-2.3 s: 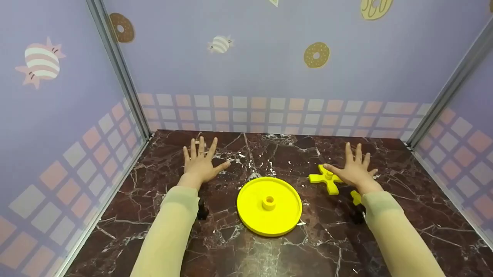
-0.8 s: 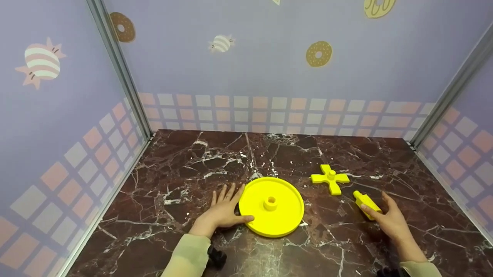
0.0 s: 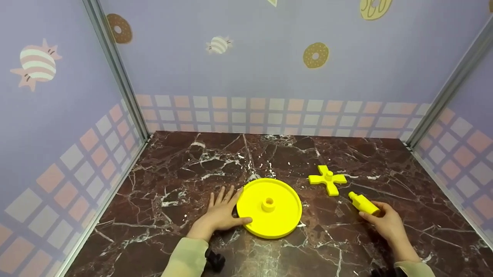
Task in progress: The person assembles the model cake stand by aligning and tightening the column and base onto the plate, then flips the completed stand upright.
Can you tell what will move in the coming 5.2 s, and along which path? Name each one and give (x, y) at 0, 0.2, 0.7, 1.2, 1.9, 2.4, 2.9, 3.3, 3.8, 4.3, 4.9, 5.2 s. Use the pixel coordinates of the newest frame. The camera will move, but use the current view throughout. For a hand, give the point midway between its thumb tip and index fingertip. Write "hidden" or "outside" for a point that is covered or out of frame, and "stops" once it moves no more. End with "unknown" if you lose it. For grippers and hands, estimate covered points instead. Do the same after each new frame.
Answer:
yellow cylindrical column: (364, 204) (364, 204) (363, 200) (360, 199) (338, 189) (315, 182) (295, 181) (277, 185) (273, 189) (271, 192) stops
right hand: (364, 203) (365, 204) (362, 200) (359, 194) (339, 183) (314, 175) (293, 174) (276, 176) (270, 182) (268, 185) stops

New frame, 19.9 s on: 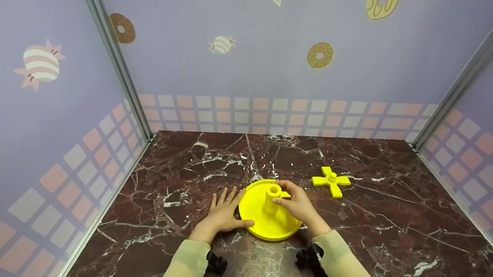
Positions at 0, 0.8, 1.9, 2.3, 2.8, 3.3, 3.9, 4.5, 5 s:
yellow cross-shaped base: (331, 181) (331, 181) (331, 181) (331, 182) (330, 183) (325, 180) (314, 174) (299, 174) (284, 177)
right hand: (269, 188) (291, 181) (341, 172) (337, 178) (334, 182) (334, 178) (326, 171) (310, 173) (294, 175)

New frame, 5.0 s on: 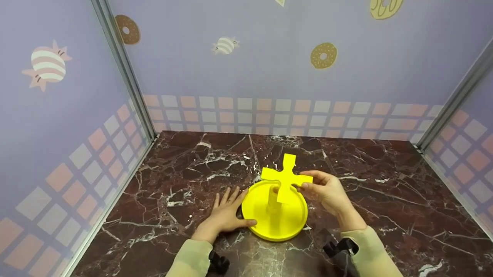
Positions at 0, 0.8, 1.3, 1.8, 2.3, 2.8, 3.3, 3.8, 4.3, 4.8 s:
yellow cross-shaped base: (287, 178) (277, 184) stops
right hand: (297, 176) (287, 181) (286, 183) (289, 188) (289, 195) (295, 188) (287, 173) (288, 180) (287, 187) (286, 193)

